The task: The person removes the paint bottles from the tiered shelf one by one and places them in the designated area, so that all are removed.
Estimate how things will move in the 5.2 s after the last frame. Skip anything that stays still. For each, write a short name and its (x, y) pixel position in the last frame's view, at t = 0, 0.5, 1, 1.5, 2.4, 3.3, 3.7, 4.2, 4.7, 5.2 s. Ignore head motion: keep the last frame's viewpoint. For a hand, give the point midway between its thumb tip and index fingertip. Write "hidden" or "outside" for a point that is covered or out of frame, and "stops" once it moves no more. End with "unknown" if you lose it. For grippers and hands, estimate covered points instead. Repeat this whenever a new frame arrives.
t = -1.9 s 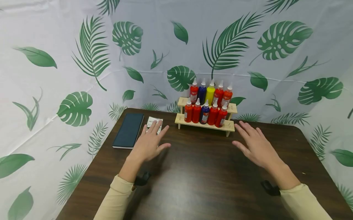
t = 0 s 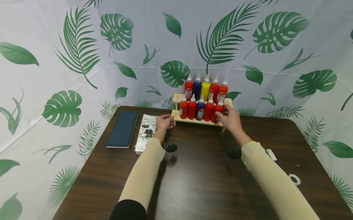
red paint bottle: (217, 113) (226, 121) (237, 137) (234, 137) stops
red paint bottle: (208, 111) (208, 111) (208, 111) (208, 111) (208, 111) (209, 111) (210, 112) (230, 124) (241, 147) (239, 146)
right hand: (221, 108) (231, 117) (242, 134) (238, 134) (227, 109) (211, 105) (213, 106) (235, 121) (246, 143) (244, 143)

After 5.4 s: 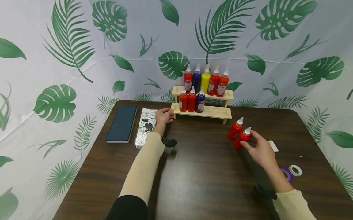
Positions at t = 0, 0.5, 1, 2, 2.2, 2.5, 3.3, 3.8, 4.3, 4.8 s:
blue paint bottle: (200, 102) (200, 102) (200, 102) (209, 113) (216, 130) (236, 148) (250, 149) (251, 145) stops
right hand: (246, 135) (244, 107) (205, 97) (213, 111) (221, 127) (241, 146) (256, 148) (263, 143) (220, 118) (198, 99)

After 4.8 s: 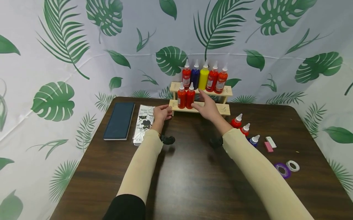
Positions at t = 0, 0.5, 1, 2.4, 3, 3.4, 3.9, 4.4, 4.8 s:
red paint bottle: (190, 98) (191, 99) (200, 114) (257, 156) (261, 155) stops
orange-red paint bottle: (181, 98) (181, 98) (181, 98) (181, 98) (181, 98) (181, 98) (182, 98) (185, 102) (204, 113)
right hand: (197, 96) (194, 93) (203, 109) (263, 153) (243, 121) (194, 99) (183, 92) (187, 95) (208, 108)

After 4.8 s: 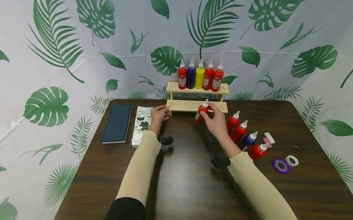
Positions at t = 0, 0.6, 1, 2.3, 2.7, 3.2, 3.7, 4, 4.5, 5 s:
orange-red paint bottle: (201, 112) (219, 125) stops
orange-red paint bottle: (217, 79) (217, 79) (217, 79) (217, 79) (218, 79) (221, 79) (229, 109) (229, 128) (226, 133) (226, 133)
right hand: (204, 107) (221, 121) (222, 120) (223, 72) (221, 72) (226, 71) (233, 103) (233, 126) (230, 129) (229, 130)

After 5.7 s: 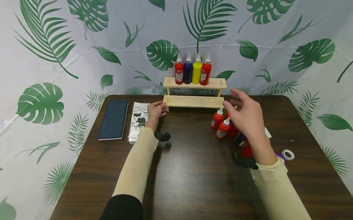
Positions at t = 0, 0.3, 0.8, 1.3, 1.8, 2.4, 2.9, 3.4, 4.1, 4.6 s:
red paint bottle: (205, 72) (205, 72) (205, 73) (207, 75) (211, 84) (231, 134) (230, 140) (230, 140) (226, 141) (226, 141)
right hand: (228, 95) (215, 75) (207, 66) (211, 67) (216, 74) (236, 132) (235, 138) (234, 137) (239, 108) (201, 70)

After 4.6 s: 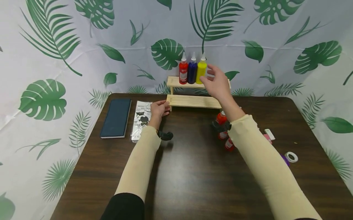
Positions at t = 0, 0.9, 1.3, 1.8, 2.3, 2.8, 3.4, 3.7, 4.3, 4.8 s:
yellow paint bottle: (201, 71) (201, 73) (204, 75) (220, 94) (246, 152) (243, 153) (241, 152) stops
right hand: (207, 70) (203, 65) (209, 66) (227, 86) (251, 149) (248, 152) (247, 148) (250, 138) (215, 81) (199, 68)

